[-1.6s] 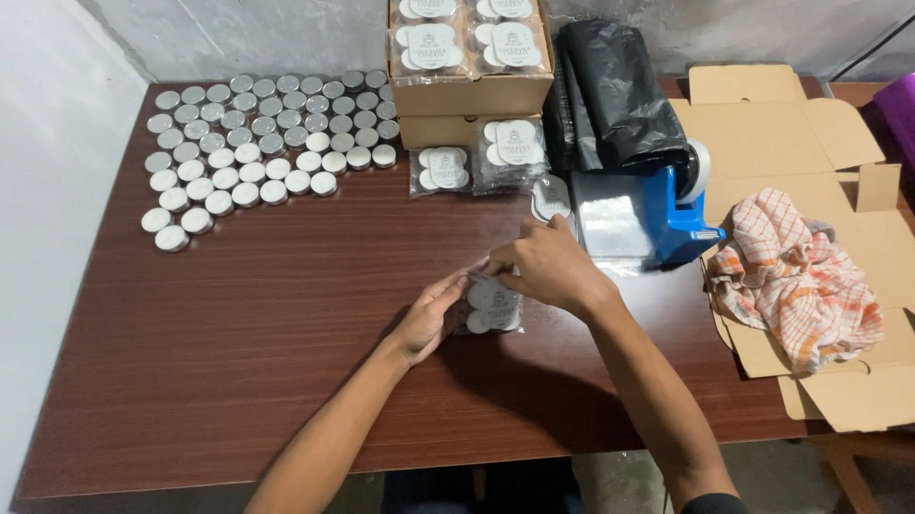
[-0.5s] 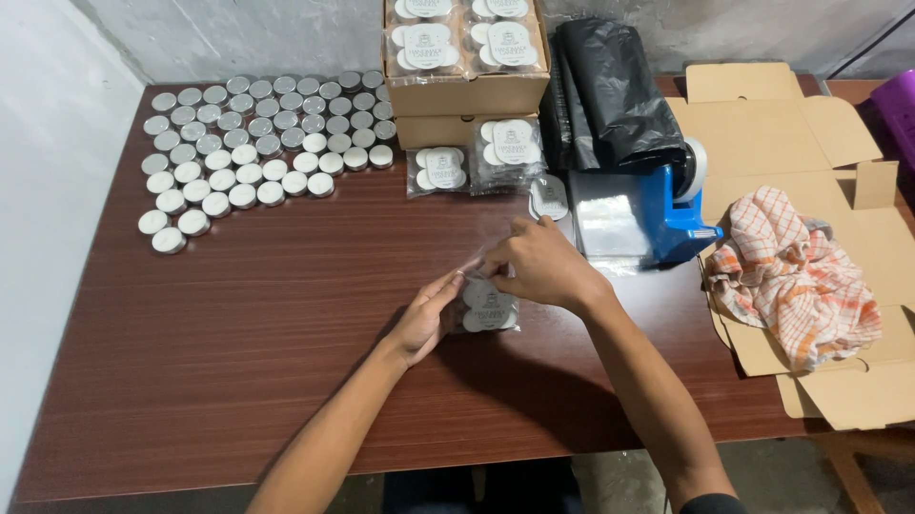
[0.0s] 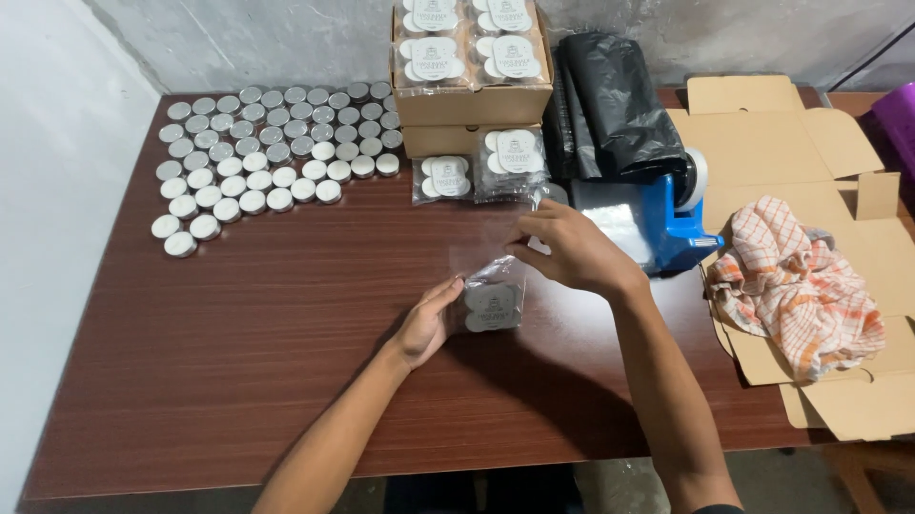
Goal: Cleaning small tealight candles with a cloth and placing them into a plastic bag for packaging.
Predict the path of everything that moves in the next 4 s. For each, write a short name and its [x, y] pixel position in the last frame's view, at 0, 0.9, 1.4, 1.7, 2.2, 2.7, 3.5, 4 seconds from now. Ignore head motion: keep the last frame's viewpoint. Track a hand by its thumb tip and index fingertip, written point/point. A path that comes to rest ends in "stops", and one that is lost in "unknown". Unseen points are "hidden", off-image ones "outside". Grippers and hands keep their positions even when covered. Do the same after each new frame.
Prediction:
clear plastic bag of tealights: [493, 304] [495, 286] [493, 278] [498, 282] [498, 286] [488, 283] [497, 286] [495, 290]
left hand: [461, 282]/[477, 267] [467, 281]/[467, 268] [462, 276]/[460, 268] [462, 280]/[463, 281] [462, 286]/[463, 290] [458, 282]/[457, 273] [470, 286]/[469, 275] [484, 299]/[473, 280]
right hand: [516, 250]/[514, 248] [523, 273]/[518, 263] [531, 265]/[526, 261] [531, 265]/[533, 274] [557, 267]/[538, 261] [513, 293]/[508, 281] [512, 289]/[514, 275] [501, 296]/[503, 287]

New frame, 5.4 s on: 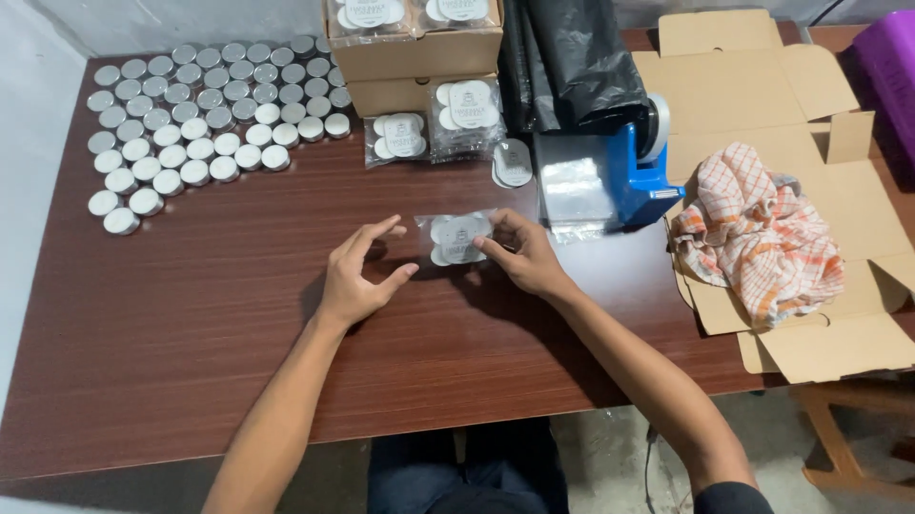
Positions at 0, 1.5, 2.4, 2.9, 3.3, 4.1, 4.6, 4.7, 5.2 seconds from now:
clear plastic bag of tealights: [459, 238] [442, 256] [441, 258] [438, 258] [439, 259] [457, 285] [460, 288] [461, 286] [459, 276]
left hand: [416, 266]/[399, 218] [430, 270]/[433, 249] [427, 271]/[428, 250] [429, 272]/[427, 252] [429, 274]/[427, 256] [452, 314]/[461, 303] [448, 311]/[462, 306] [447, 313]/[463, 307] [444, 284]/[444, 268]
right hand: [473, 240]/[478, 231] [522, 221]/[523, 195] [669, 177]/[671, 194] [666, 203]/[666, 205] [644, 217]/[646, 224] [463, 277]/[461, 274] [461, 279]/[467, 259] [464, 280]/[484, 236] [471, 286]/[467, 259]

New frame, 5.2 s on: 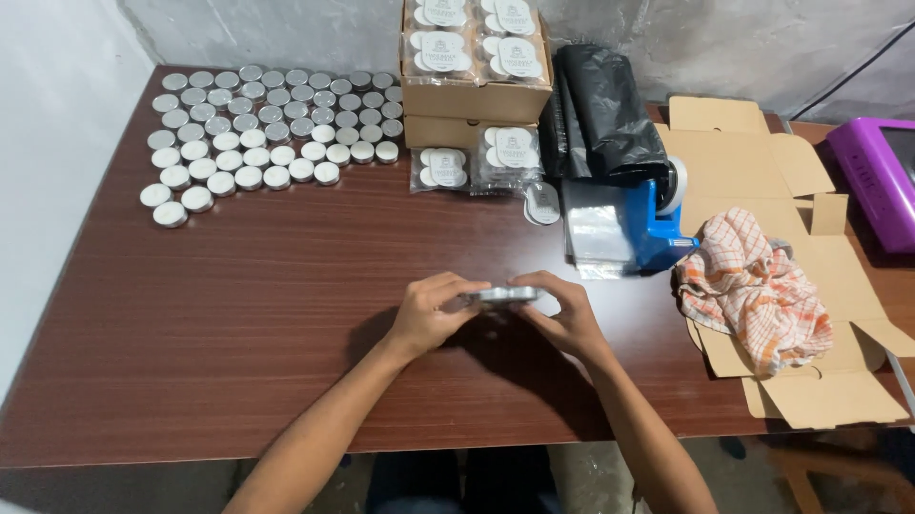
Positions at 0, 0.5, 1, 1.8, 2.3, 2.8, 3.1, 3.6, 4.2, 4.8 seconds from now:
clear plastic bag of tealights: [503, 297] [459, 240] [442, 157] stops
orange and white checked cloth: [752, 291] [752, 291] [752, 291] [752, 291] [752, 291] [761, 286] [739, 297] [727, 291] [717, 403] [545, 359]
left hand: [487, 304]/[490, 288] [408, 244]/[410, 212] [368, 226]/[375, 215] [365, 228]/[375, 218] [364, 230]/[374, 220] [361, 236]/[371, 224] [361, 235]/[371, 225] [358, 234]/[368, 224] [334, 225]/[336, 216] [343, 188]/[309, 187]
right hand: [513, 307]/[511, 283] [469, 234]/[474, 224] [453, 148]/[467, 131] [433, 212]/[433, 196] [655, 273]/[657, 272] [715, 286]/[725, 293] [640, 326]/[647, 324] [755, 282]/[762, 288] [668, 336]/[661, 314] [461, 241]/[447, 220]

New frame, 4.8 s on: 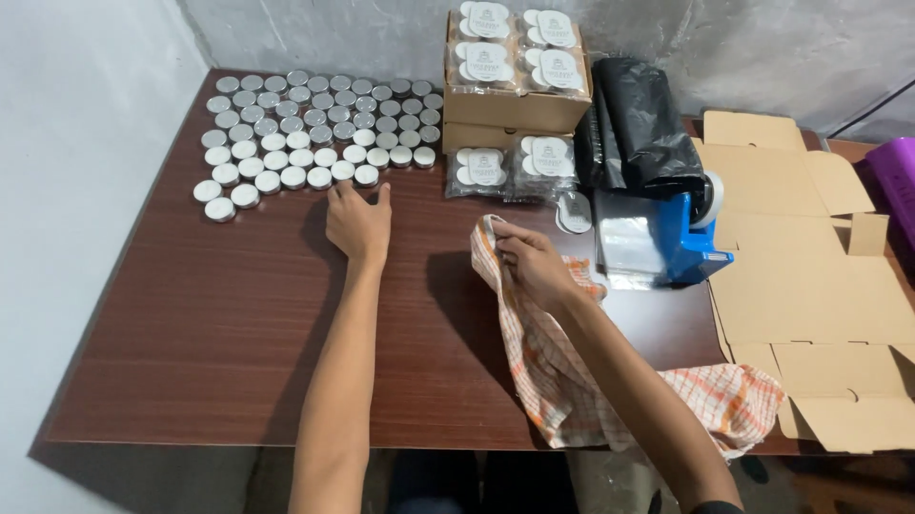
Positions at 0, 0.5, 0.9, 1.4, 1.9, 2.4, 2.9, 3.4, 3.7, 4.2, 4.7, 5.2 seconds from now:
orange and white checked cloth: [579, 364] [584, 351] stops
white tealight candle: [366, 176] [370, 177] [428, 208] [485, 248] [480, 244] [478, 245] [482, 250] [486, 258] stops
left hand: [383, 189]/[351, 187] [385, 184]/[356, 185] [433, 223]/[418, 202] [491, 264]/[481, 234] [485, 259]/[474, 231] [483, 259]/[473, 233] [486, 265]/[476, 237] [492, 274]/[480, 249] [491, 277]/[482, 251] [491, 280]/[486, 251] stops
right hand: [498, 245]/[485, 224] [495, 260]/[485, 230] [486, 261]/[479, 234] [489, 259]/[484, 233] [493, 267]/[488, 230] [494, 261]/[495, 264] [506, 248]/[497, 234] [495, 270]/[491, 249] [496, 274]/[492, 253] [499, 276]/[496, 262] stops

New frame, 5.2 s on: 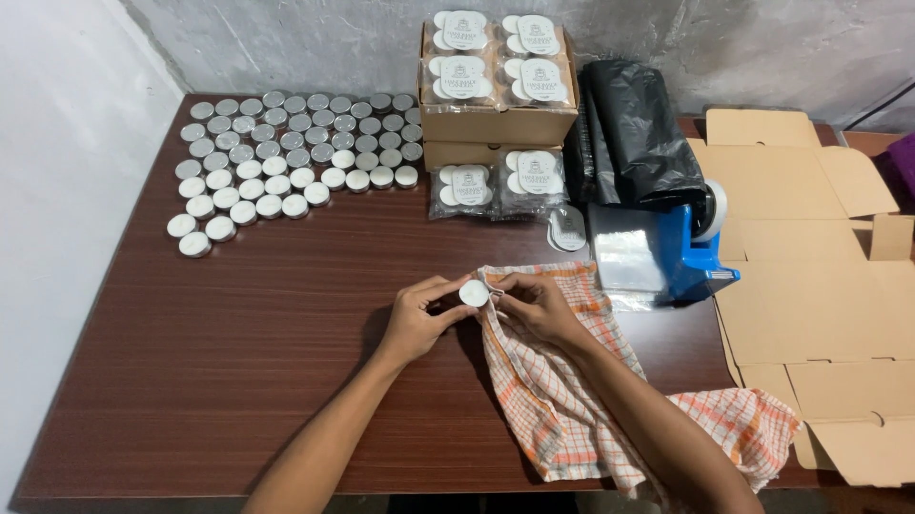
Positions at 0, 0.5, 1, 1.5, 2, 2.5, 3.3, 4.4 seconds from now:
right hand: [488, 304]/[483, 291] [486, 303]/[480, 284] [488, 299]/[483, 270] [482, 307]/[476, 279] [489, 307]/[483, 287] [490, 305]/[486, 288] [489, 307]/[481, 286] [493, 294]/[490, 284]

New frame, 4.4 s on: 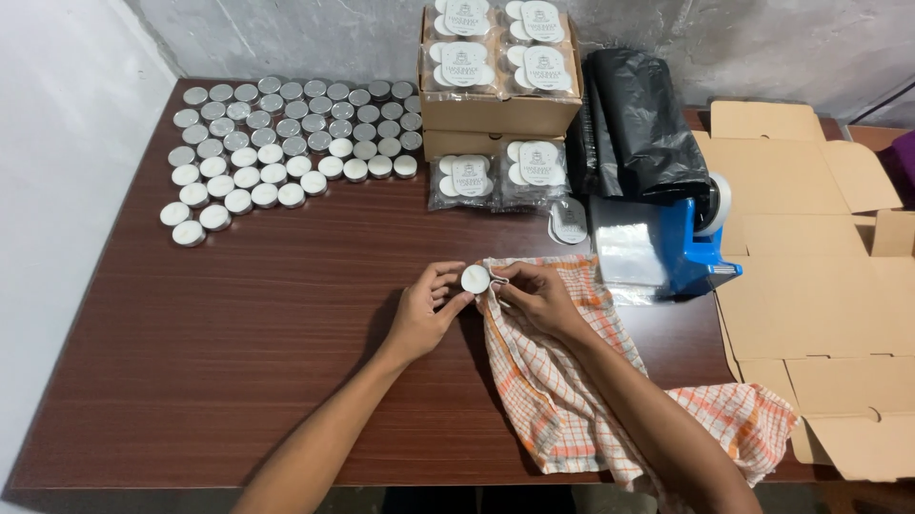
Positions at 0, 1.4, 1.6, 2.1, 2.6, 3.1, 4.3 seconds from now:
left hand: [472, 295]/[464, 260] [480, 302]/[469, 279] [479, 302]/[468, 280] [480, 303]/[469, 279] [479, 304]/[471, 277] [477, 305]/[471, 276] [476, 294]/[472, 268]
right hand: [493, 287]/[490, 277] [484, 304]/[475, 272] [491, 298]/[483, 275] [489, 299]/[482, 275] [486, 298]/[477, 274] [495, 293]/[487, 279] [491, 295]/[483, 260]

